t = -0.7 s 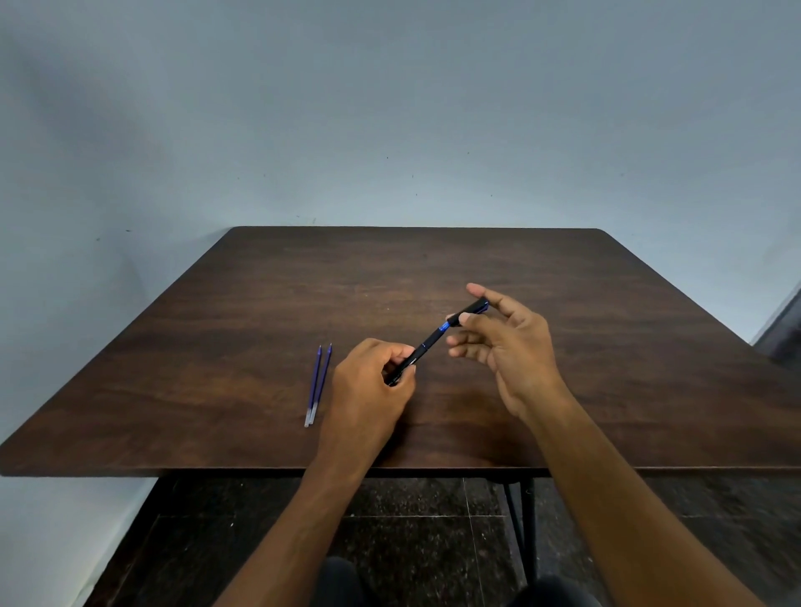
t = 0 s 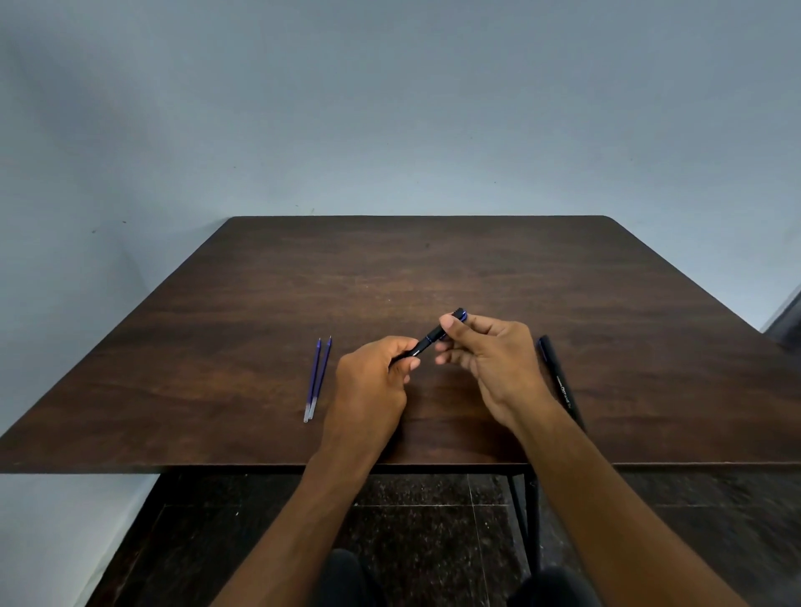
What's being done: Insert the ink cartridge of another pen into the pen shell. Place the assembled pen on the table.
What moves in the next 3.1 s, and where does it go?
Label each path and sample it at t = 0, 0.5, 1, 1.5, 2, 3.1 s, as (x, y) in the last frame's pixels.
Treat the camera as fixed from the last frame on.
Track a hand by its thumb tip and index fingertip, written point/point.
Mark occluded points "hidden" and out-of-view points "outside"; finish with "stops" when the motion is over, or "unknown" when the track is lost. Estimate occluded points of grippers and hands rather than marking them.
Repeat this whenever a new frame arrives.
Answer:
black pen with blue-trimmed cap: (423, 345) (417, 344) (468, 366) (546, 385) (551, 393) (537, 393)
left hand: (408, 357)/(414, 338) (406, 357)/(410, 337) (437, 358)/(438, 344) (522, 342)/(529, 342) (540, 346)/(540, 353) (530, 361)/(526, 352)
right hand: (443, 321)/(437, 329) (432, 324)/(427, 333) (456, 338)/(460, 339) (532, 361)/(553, 367) (540, 354)/(559, 357) (556, 352)/(555, 365)

